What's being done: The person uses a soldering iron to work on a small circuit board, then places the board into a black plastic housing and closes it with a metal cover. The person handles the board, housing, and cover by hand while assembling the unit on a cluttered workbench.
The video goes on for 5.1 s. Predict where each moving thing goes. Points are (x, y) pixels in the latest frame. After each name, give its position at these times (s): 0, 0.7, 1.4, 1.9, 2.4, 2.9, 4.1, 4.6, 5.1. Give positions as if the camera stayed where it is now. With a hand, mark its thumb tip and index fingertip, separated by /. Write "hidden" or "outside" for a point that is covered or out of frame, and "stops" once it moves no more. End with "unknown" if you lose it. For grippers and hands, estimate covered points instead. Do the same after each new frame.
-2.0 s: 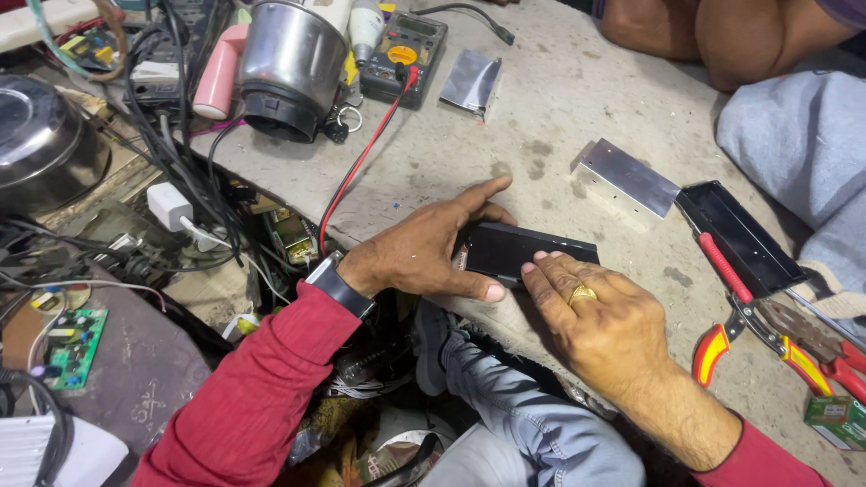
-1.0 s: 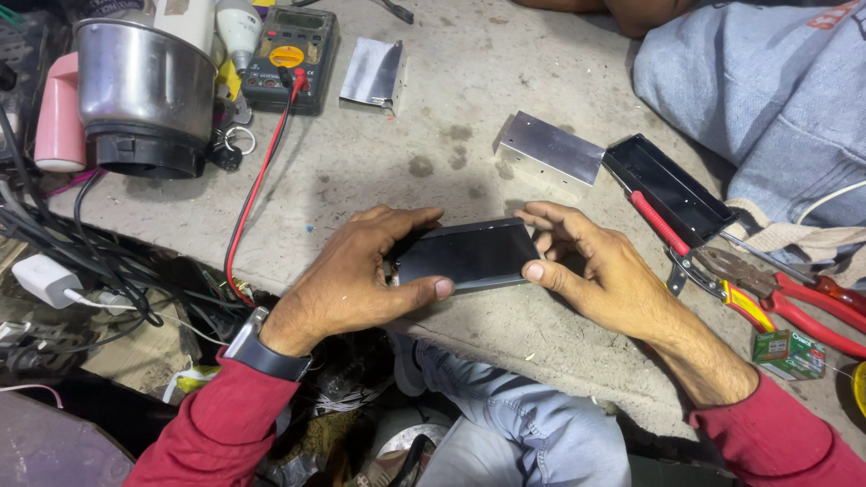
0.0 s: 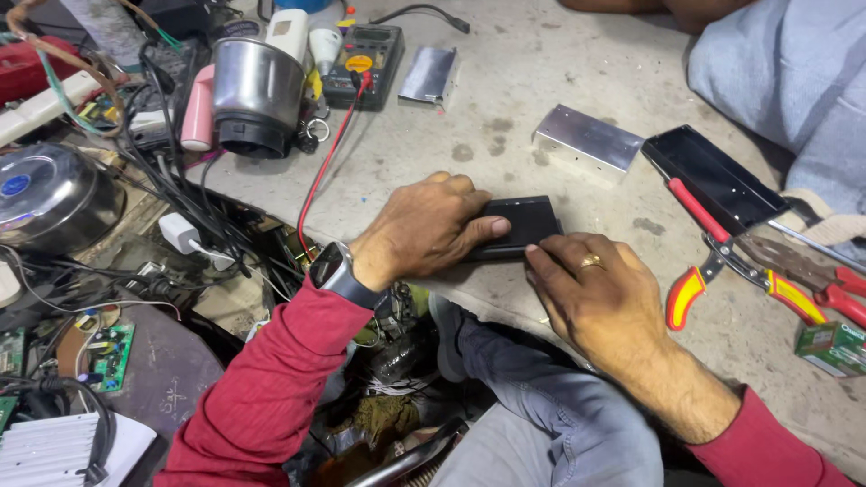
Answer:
left hand: (503, 229)/(478, 213) (485, 277)/(480, 201) (487, 250)/(476, 197) (487, 243)/(485, 197) (483, 250)/(524, 228) (485, 246)/(529, 236) (491, 268)/(492, 238) (489, 268)/(490, 217) (513, 279)/(495, 172)
right hand: (535, 280)/(532, 253) (458, 315)/(496, 256) (504, 276)/(505, 242) (509, 272)/(508, 250) (505, 302)/(508, 267) (561, 286)/(577, 249) (497, 271)/(498, 199) (506, 262)/(503, 199) (514, 261)/(508, 209)

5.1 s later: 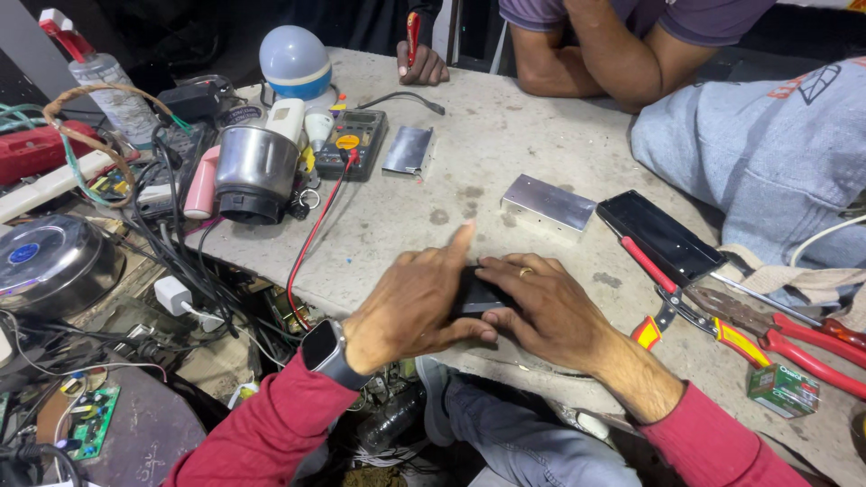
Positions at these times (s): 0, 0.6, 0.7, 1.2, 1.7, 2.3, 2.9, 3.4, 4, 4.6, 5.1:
black-wrapped power adapter board with cable: (476, 291) (427, 232) (413, 230) (406, 227) (410, 229) (405, 228) (406, 228) (387, 222) (376, 217) (374, 212) (367, 212)
wide silver metal cover with holes: (548, 204) (541, 201) (540, 203) (506, 211) (471, 224) (507, 205) hidden hidden hidden (480, 211) (480, 211)
silver metal cover with small label: (407, 150) (407, 150) (407, 150) (407, 150) (407, 150) (407, 150) (402, 146) (388, 143) (407, 189) (391, 220) (380, 217)
left hand: (489, 335)/(469, 237) (412, 209)/(444, 230) (384, 199)/(428, 224) (373, 198)/(423, 221) (379, 199)/(423, 219) (376, 201)/(418, 220) (377, 203)/(414, 222) (353, 198)/(398, 205) (340, 200)/(385, 204) (344, 197)/(395, 192) (338, 202)/(393, 199)
right hand: (490, 318)/(482, 270) (541, 220)/(574, 180) (534, 229)/(568, 187) (511, 205)/(512, 200) (468, 217)/(493, 203) (478, 225)/(524, 183) (366, 149)/(425, 122) (355, 167)/(402, 127) (412, 236)/(428, 170) (392, 277)/(397, 190) (368, 281)/(387, 188)

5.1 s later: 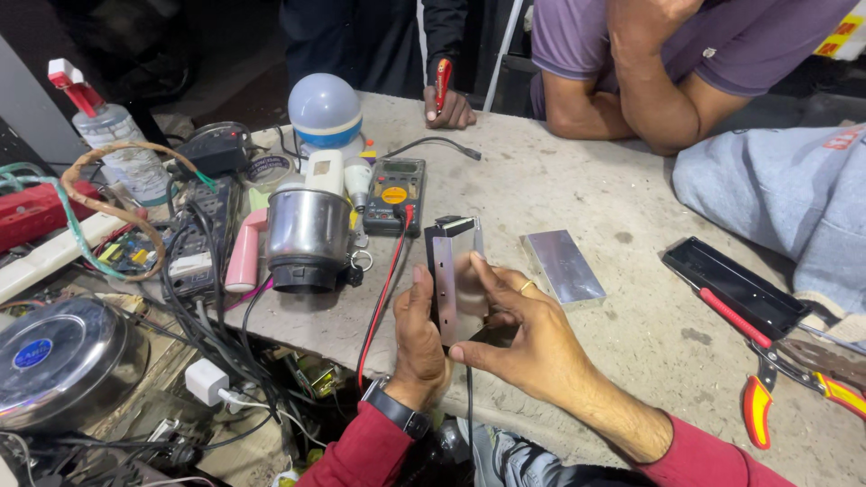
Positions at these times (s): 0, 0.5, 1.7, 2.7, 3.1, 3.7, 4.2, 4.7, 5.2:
silver metal cover with small label: (459, 281) (466, 290) (468, 294) (471, 296) (463, 295) (452, 285) (459, 288) stops
left hand: (418, 269)/(470, 261) (419, 271)/(477, 276) (428, 284)/(470, 266) (424, 279)/(464, 254) (426, 281)/(459, 252) (423, 263)/(451, 256) (413, 264)/(463, 251) stops
right hand: (457, 356)/(470, 251) (457, 363)/(503, 256) (465, 366)/(485, 266) (467, 366)/(487, 264) (465, 367)/(481, 264) (481, 319)/(468, 262) (492, 315)/(497, 277) (488, 324)/(489, 311) (487, 320)/(483, 314)

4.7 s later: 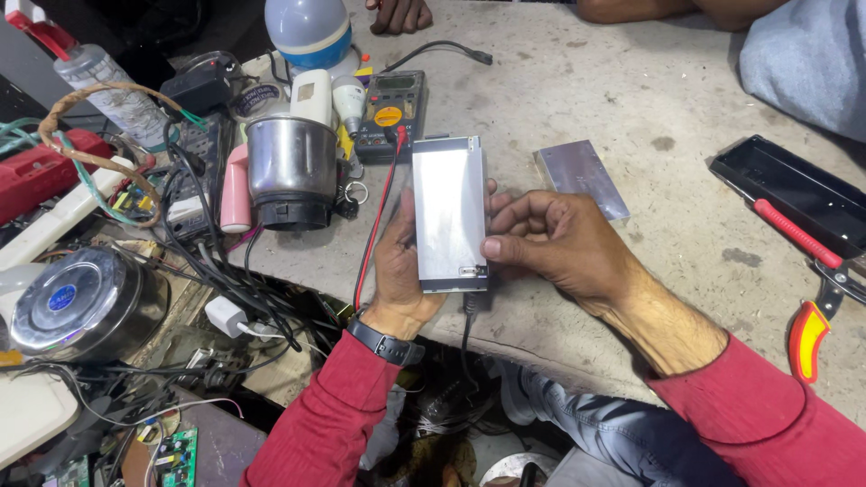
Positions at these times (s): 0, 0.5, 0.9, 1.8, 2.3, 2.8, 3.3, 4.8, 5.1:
black-wrapped power adapter board with cable: (449, 215) (453, 215) (458, 216) (571, 271) (566, 291) (558, 289) (559, 287) (537, 300) (529, 295)
wide silver metal cover with holes: (582, 180) (582, 180) (582, 180) (582, 180) (582, 180) (582, 180) (577, 177) (551, 291) (546, 288)
silver metal cover with small label: (449, 212) (452, 212) (458, 215) (589, 292) (572, 312) (565, 314) (575, 312) hidden hidden
left hand: (399, 187)/(471, 170) (401, 187)/(469, 171) (409, 190)/(472, 178) (568, 312)/(571, 246) (556, 338)/(564, 279) (559, 337)/(556, 280) (546, 338)/(541, 290) (540, 341)/(512, 260) (506, 334)/(505, 280)
right hand: (491, 248)/(494, 233) (491, 244)/(488, 237) (491, 243)/(483, 241) (585, 323)/(570, 213) (588, 345)/(566, 259) (588, 332)/(566, 256) (566, 215)/(606, 153) (581, 322)/(537, 270) (577, 318)/(533, 267)

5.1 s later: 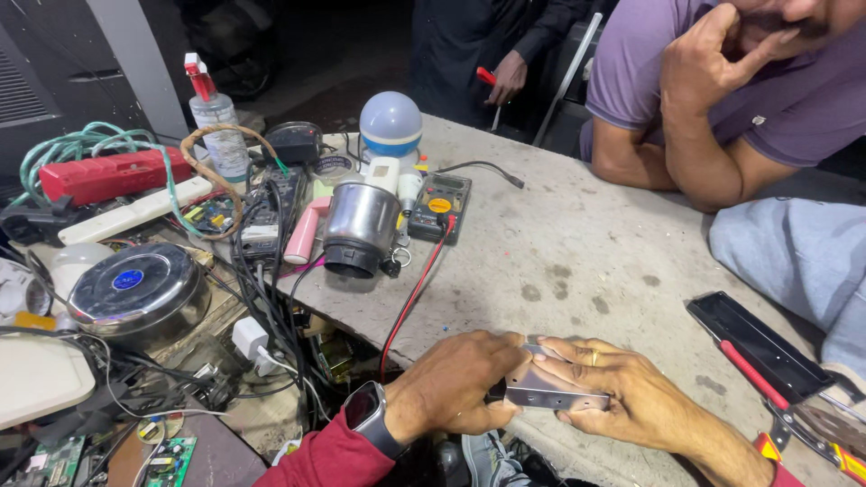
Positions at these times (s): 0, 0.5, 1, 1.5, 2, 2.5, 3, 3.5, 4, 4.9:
black-wrapped power adapter board with cable: (534, 386) (544, 403) hidden hidden hidden hidden hidden hidden (537, 384) (546, 378)
wide silver metal cover with holes: (552, 381) (551, 390) (542, 385) (534, 385) (534, 387) (540, 387) (546, 387) (533, 388) (547, 376) (547, 373)
left hand: (512, 415)/(517, 367) (503, 430)/(522, 364) (516, 425)/(527, 366) (510, 422)/(524, 367) (504, 424)/(520, 365) (518, 422)/(532, 355) (519, 427)/(542, 357) (519, 425)/(536, 366) (535, 415)/(532, 352) (533, 406)/(518, 363)
right hand: (572, 418)/(540, 362) (570, 442)/(543, 374) (567, 434)/(537, 378) (555, 429)/(541, 364) (552, 443)/(543, 361) (566, 437)/(549, 360) (576, 439)/(565, 361) (539, 353)/(547, 312) (562, 379)/(559, 316) (566, 401)/(564, 359)

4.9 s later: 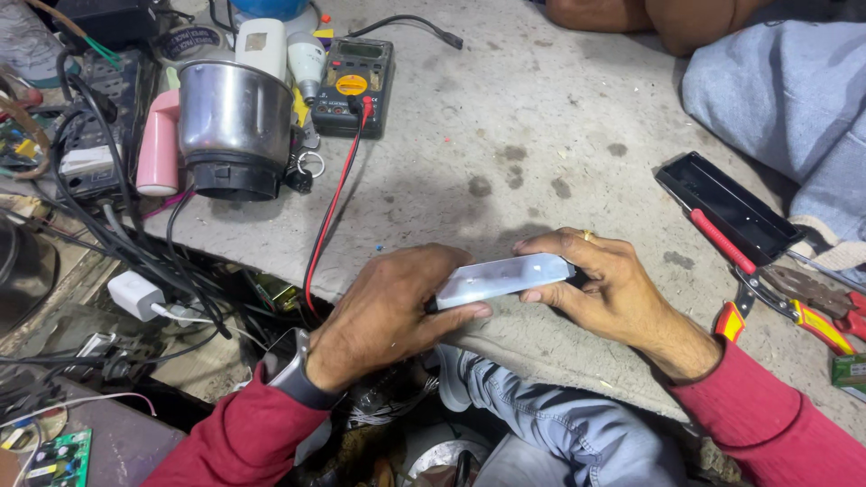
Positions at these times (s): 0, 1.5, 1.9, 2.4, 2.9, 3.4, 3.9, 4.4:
black-wrapped power adapter board with cable: (503, 281) (498, 294) (495, 289) (496, 295) (490, 275) (492, 252) (496, 253) (439, 236)
wide silver metal cover with holes: (503, 277) (498, 291) (495, 286) (496, 292) (490, 271) (492, 245) (475, 243) (474, 224)
silver metal cover with small label: hidden hidden hidden hidden hidden (510, 269) (494, 272) (436, 244)
left hand: (489, 319)/(470, 271) (504, 318)/(473, 271) (495, 314)/(487, 263) (487, 316)/(480, 270) (495, 306)/(487, 260) (476, 287)/(472, 239) (467, 303)/(461, 236) (435, 248)/(451, 210)
right hand: (527, 299)/(523, 254) (516, 307)/(501, 264) (526, 305)/(506, 256) (521, 314)/(515, 257) (517, 287)/(525, 243) (522, 287)/(524, 231) (493, 294)/(498, 239) (458, 246)/(466, 212)

